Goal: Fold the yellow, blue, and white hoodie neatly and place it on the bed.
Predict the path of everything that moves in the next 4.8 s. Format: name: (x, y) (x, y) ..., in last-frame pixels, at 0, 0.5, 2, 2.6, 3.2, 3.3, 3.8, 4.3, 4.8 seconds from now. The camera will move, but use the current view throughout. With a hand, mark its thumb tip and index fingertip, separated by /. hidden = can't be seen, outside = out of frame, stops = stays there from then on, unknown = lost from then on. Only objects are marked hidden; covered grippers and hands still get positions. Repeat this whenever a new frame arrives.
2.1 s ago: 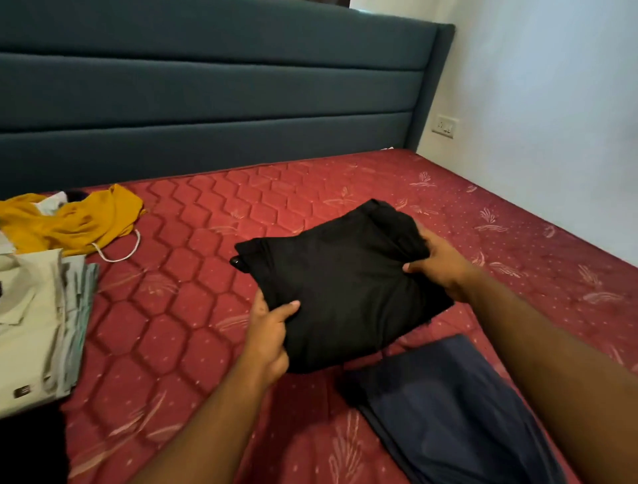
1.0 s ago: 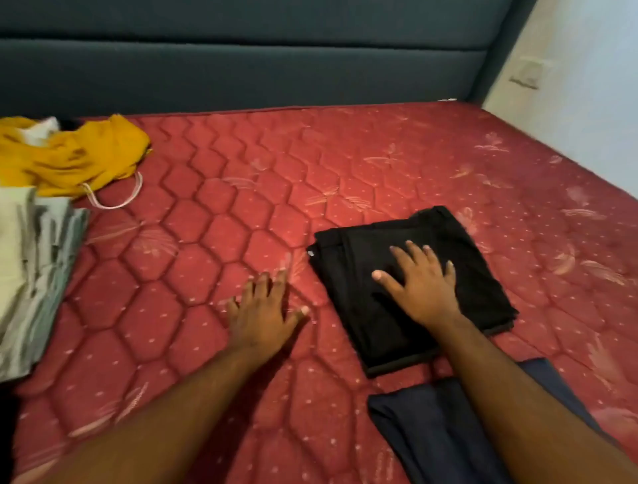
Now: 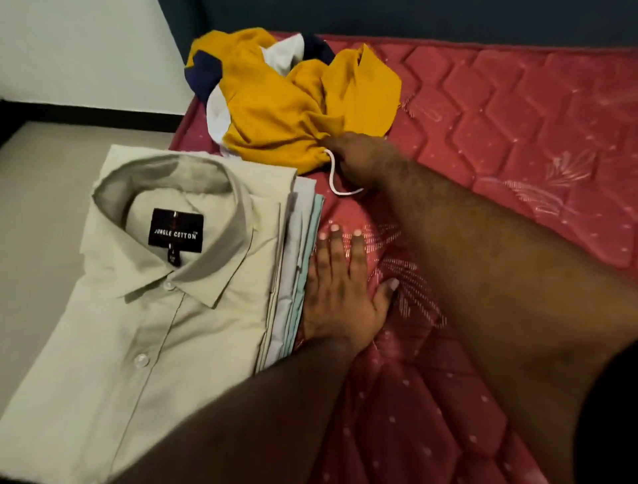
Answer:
yellow, blue and white hoodie: (291, 100) (399, 254) outside outside outside outside outside outside outside
left hand: (388, 278)/(351, 237) outside/(371, 370) unknown
right hand: (333, 159)/(321, 142) outside unknown

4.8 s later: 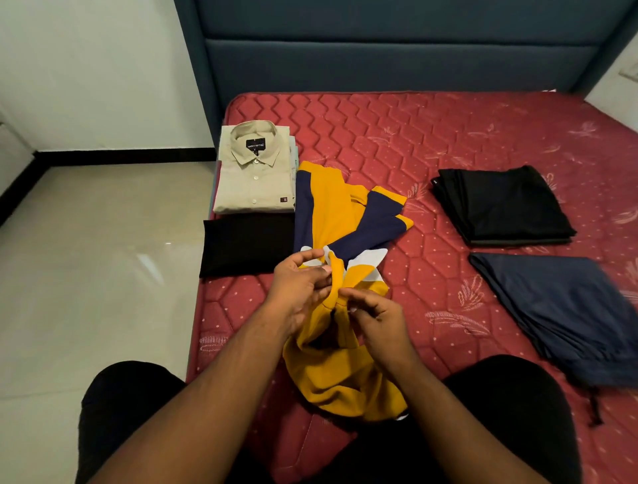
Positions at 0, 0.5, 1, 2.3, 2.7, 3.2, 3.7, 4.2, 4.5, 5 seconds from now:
yellow, blue and white hoodie: (344, 289) (345, 285) (345, 284) (362, 161) (341, 152) (407, 151) (385, 153) (341, 138) (351, 119) (347, 114)
left hand: (331, 269)/(326, 253) (347, 280)/(338, 247) (344, 289)/(348, 282) (363, 172)/(341, 146) (315, 90)/(304, 87) (448, 87)/(398, 103) (310, 59)/(314, 67) outside outside outside
right hand: (352, 307)/(341, 290) (355, 292)/(347, 278) (349, 287)/(346, 257) (417, 55)/(415, 44) (448, 2)/outside outside outside outside/(457, 8) outside outside

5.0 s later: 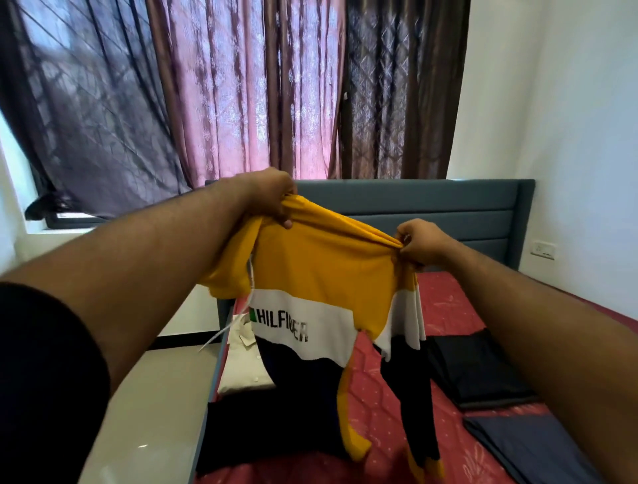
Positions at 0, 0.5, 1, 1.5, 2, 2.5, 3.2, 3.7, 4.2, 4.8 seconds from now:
yellow, blue and white hoodie: (324, 314) (323, 287) (326, 350) (322, 204) (336, 414) (344, 443) (352, 446) (350, 443) (339, 440) (351, 435)
left hand: (292, 226)/(291, 203) (274, 186)/(268, 180) (275, 273)/(276, 263) (276, 146)/(282, 146) outside outside outside outside (369, 465)/(343, 454) (363, 449)/(360, 425)
right hand: (406, 256)/(400, 252) (425, 205)/(416, 212) (404, 284)/(402, 292) (408, 166)/(400, 164) (420, 440)/(418, 440) outside (432, 447)/(424, 446) (401, 426)/(387, 387) (380, 432)/(376, 407) (451, 440)/(440, 416)

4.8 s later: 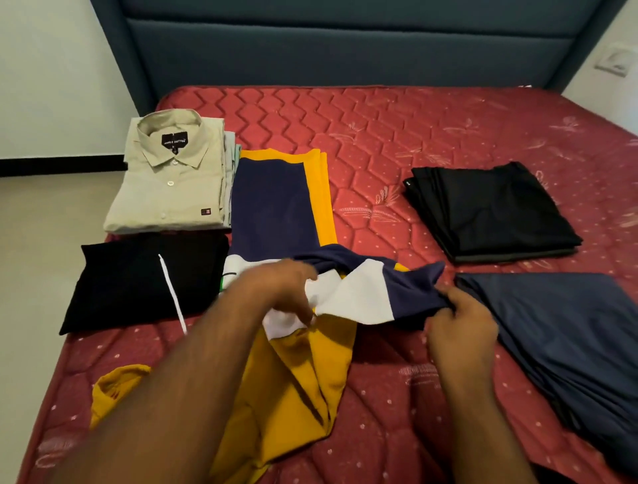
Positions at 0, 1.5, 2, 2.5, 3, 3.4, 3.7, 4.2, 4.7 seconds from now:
yellow, blue and white hoodie: (294, 299) (300, 295) (290, 297) (307, 304) (286, 301) (280, 298) (288, 292) (288, 288) (288, 300)
left hand: (310, 317)/(313, 283) (284, 228)/(282, 212) (377, 264)/(364, 248) (323, 213)/(329, 211) (254, 220)/(254, 222) (236, 184)/(248, 179) (244, 196)/(245, 191) (286, 213)/(270, 201) (284, 205)/(269, 194)
right hand: (448, 317)/(438, 281) (425, 260)/(448, 232) (429, 296)/(426, 282) (424, 288)/(426, 273) (299, 316)/(319, 297) (265, 367)/(287, 317) (263, 358)/(292, 319) (259, 345)/(286, 310) (317, 263)/(318, 244)

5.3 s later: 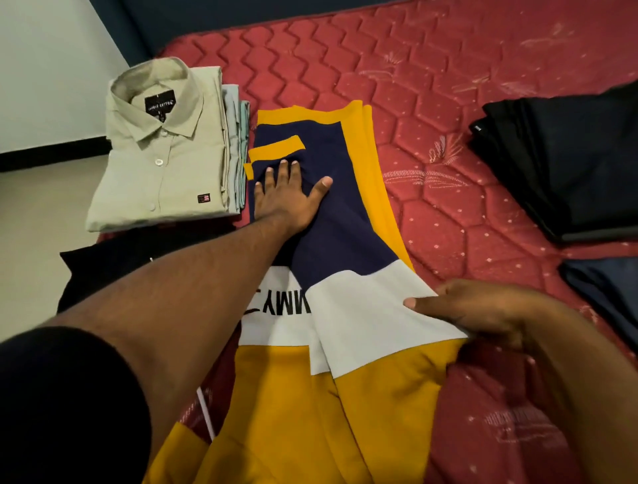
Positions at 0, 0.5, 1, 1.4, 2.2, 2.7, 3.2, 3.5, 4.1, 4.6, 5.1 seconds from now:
yellow, blue and white hoodie: (334, 304) (356, 320) (355, 308) (334, 339) outside (352, 298) (348, 315) (336, 326) (356, 435) (362, 390) (361, 312)
left hand: (326, 178)/(293, 160) (312, 177)/(286, 176) (317, 123)/(291, 94) (269, 455)/(248, 386) unknown
right hand: (394, 304)/(406, 327) (407, 289)/(430, 295) (407, 287)/(412, 268) (350, 360)/(366, 306) outside (390, 463)/(398, 384) (430, 436)/(447, 410) outside/(372, 419) outside (432, 260)/(431, 252) (359, 274)/(362, 244)

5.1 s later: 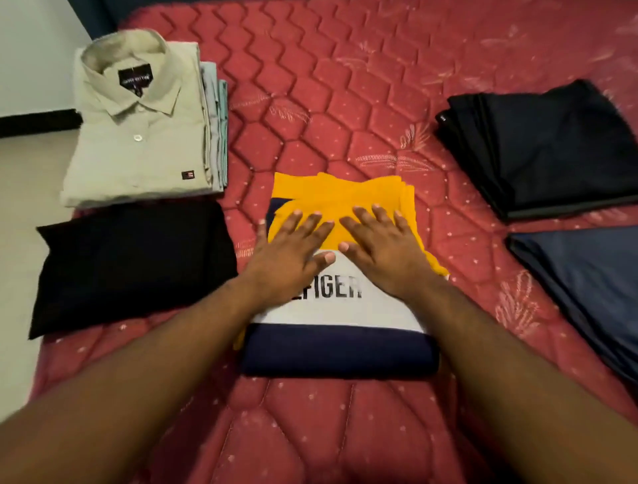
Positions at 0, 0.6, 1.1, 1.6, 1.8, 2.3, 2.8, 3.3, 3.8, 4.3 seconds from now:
yellow, blue and white hoodie: (341, 279) (337, 287) (349, 457) (343, 417) (345, 435) outside (70, 263) (94, 260) (62, 221) (62, 221)
left hand: (338, 254)/(332, 223) (264, 349)/(281, 330) (276, 359)/(275, 350) (323, 367)/(309, 316) (317, 359)/(282, 306) (303, 402)/(288, 391) outside/(12, 232) (91, 235)/(114, 204) (126, 245)/(126, 216) outside
right hand: (340, 245)/(341, 220) (404, 356)/(386, 328) (439, 347)/(427, 338) (361, 357)/(371, 315) (378, 352)/(398, 304) (398, 418)/(403, 414) (166, 191)/(188, 193) (118, 232)/(127, 205) (139, 234)/(148, 210) outside

